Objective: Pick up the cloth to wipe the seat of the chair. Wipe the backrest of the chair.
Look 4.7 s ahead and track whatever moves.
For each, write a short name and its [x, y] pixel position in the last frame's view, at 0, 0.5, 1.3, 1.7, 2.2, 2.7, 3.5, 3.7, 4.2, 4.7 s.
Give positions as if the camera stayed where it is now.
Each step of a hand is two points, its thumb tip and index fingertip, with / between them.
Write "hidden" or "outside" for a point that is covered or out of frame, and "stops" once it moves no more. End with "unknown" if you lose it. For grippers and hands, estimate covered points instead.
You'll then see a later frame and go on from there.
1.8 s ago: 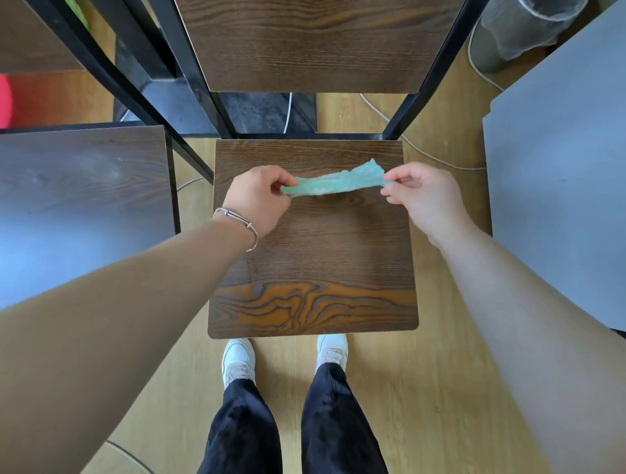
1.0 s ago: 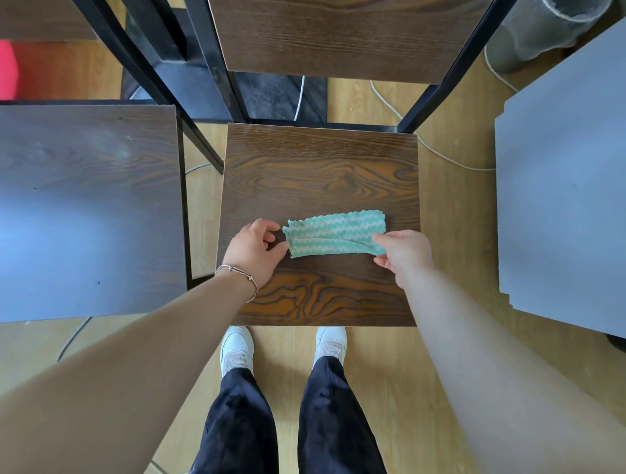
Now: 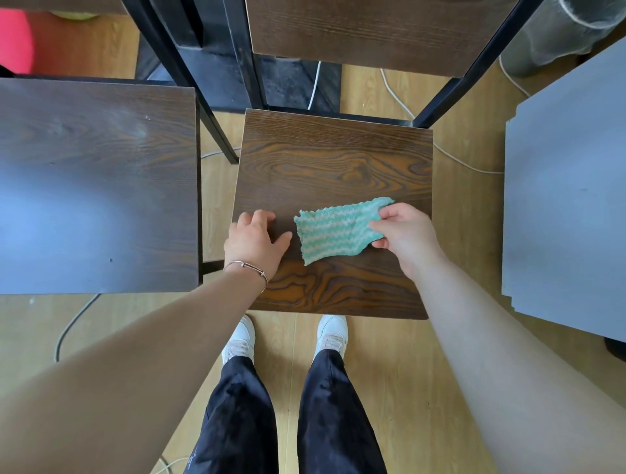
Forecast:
green striped cleaning cloth: [339, 230] [307, 233] [380, 143] [330, 208] [240, 293] [259, 246] outside outside [236, 72] [244, 83]
left hand: [288, 231]/[271, 216] [263, 226]/[244, 206] [276, 190]/[258, 170] [266, 211]/[249, 189] [218, 243]/[205, 218] [184, 215]/[170, 185] [184, 68]/[156, 26] [184, 79]/[160, 41] [195, 128]/[174, 99] [189, 131]/[169, 104]
right hand: [371, 224]/[376, 213] [310, 250]/[305, 225] [382, 147]/[386, 129] [336, 220]/[330, 201] [230, 312]/[239, 296] [265, 260]/[259, 239] outside outside [234, 74]/[248, 92] [247, 92]/[249, 85]

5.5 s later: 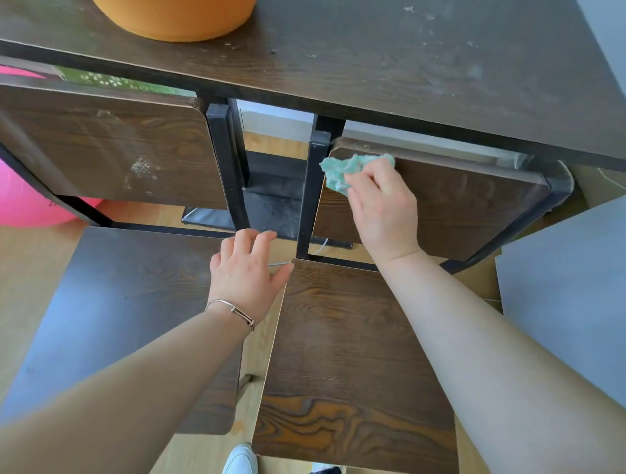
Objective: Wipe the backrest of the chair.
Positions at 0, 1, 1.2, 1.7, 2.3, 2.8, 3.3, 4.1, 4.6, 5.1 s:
green striped cleaning cloth: [348, 170] [389, 168] [400, 157] [382, 220] [416, 183] [438, 194] [413, 239] [466, 176] [344, 120] [326, 227]
left hand: [288, 261]/[270, 232] [305, 279]/[284, 251] [316, 270]/[297, 242] [320, 274]/[301, 248] [321, 281]/[300, 253] [337, 283]/[318, 254] [347, 294]/[328, 268] [365, 247]/[344, 217] [293, 219]/[277, 187] [286, 231]/[275, 203]
right hand: [349, 183]/[355, 185] [394, 173]/[392, 174] [401, 168]/[405, 164] [376, 236]/[385, 230] [407, 186]/[427, 182] [431, 195]/[443, 204] [406, 242]/[416, 248] [459, 187]/[472, 183] [345, 131]/[355, 133] [322, 244]/[326, 240]

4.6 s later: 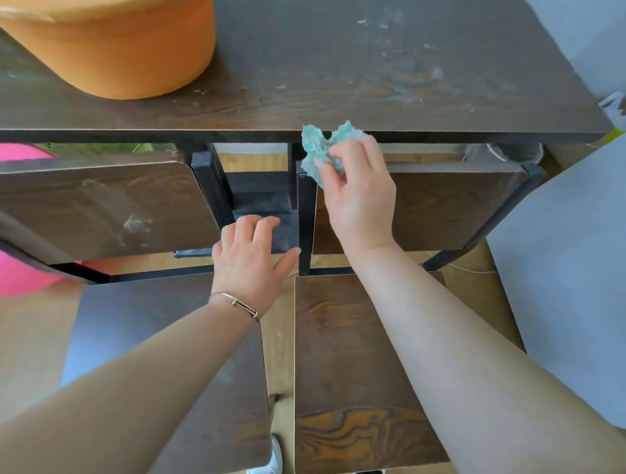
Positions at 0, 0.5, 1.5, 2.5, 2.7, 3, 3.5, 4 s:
green striped cleaning cloth: [326, 148] [324, 242] [377, 236] [441, 218] [431, 242] [469, 208] [485, 208] [484, 223]
left hand: [293, 247]/[271, 218] [288, 258]/[271, 232] [329, 236]/[307, 206] [430, 224]/[412, 181] [420, 229]/[407, 186] [434, 241]/[425, 193] [426, 247]/[418, 201] [405, 279]/[397, 235]
right hand: [329, 158]/[339, 158] [323, 260]/[326, 256] [375, 252]/[382, 243] [438, 231]/[444, 228] [431, 252]/[434, 247] [464, 220]/[472, 217] [479, 219]/[489, 221] [480, 231]/[487, 234]

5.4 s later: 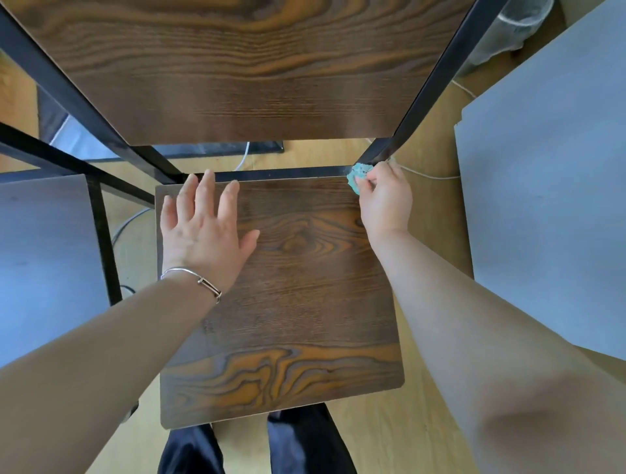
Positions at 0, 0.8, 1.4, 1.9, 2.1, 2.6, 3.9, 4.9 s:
green striped cleaning cloth: [359, 176] [322, 240] [490, 129] outside outside outside outside outside
left hand: [255, 227]/[228, 179] [197, 253]/[158, 185] [259, 149]/outside outside outside outside outside unknown
right hand: [360, 175]/[368, 181] [325, 239]/[334, 243] [499, 134]/[521, 86] outside outside outside outside outside

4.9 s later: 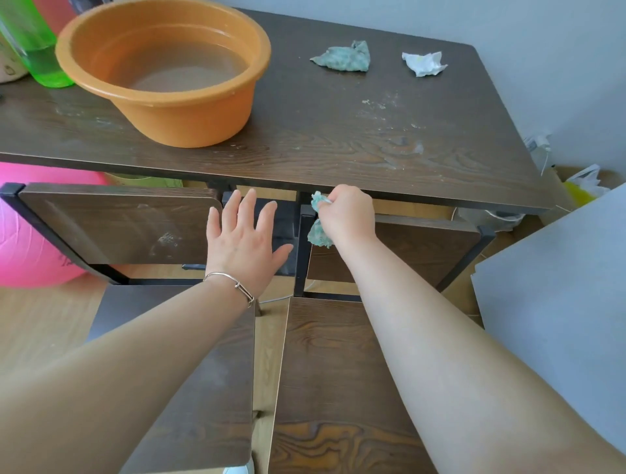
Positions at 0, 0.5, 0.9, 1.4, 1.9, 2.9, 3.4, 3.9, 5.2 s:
green striped cleaning cloth: [320, 220] [309, 214] [306, 221] [299, 244] [290, 288] [382, 325] [384, 303] stops
left hand: [289, 239]/[270, 197] [282, 255]/[265, 214] [273, 258]/[258, 218] [272, 279]/[259, 243] [273, 308]/[260, 275] [337, 337]/[323, 307] [352, 320]/[338, 293] [360, 320]/[346, 293] [349, 320]/[333, 294]
right hand: [323, 198]/[330, 199] [307, 193]/[307, 193] [307, 214]/[309, 208] [301, 252]/[305, 243] [296, 295]/[295, 288] [386, 318]/[384, 309] [392, 299]/[385, 293] [396, 300]/[394, 292] [385, 294]/[390, 292]

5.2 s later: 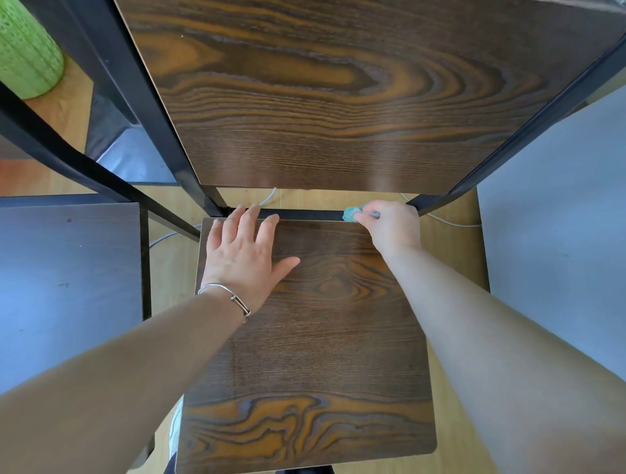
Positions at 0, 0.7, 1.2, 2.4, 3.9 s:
green striped cleaning cloth: [355, 214] [314, 213] [236, 209] [207, 260] [248, 304]
left hand: [295, 252]/[270, 210] [260, 262]/[235, 223] [213, 267]/[188, 228] [168, 306]/[145, 258] [208, 333]/[190, 279]
right hand: [360, 207]/[368, 203] [318, 206]/[324, 212] [238, 206]/[239, 206] [218, 268]/[210, 257] [260, 314]/[248, 303]

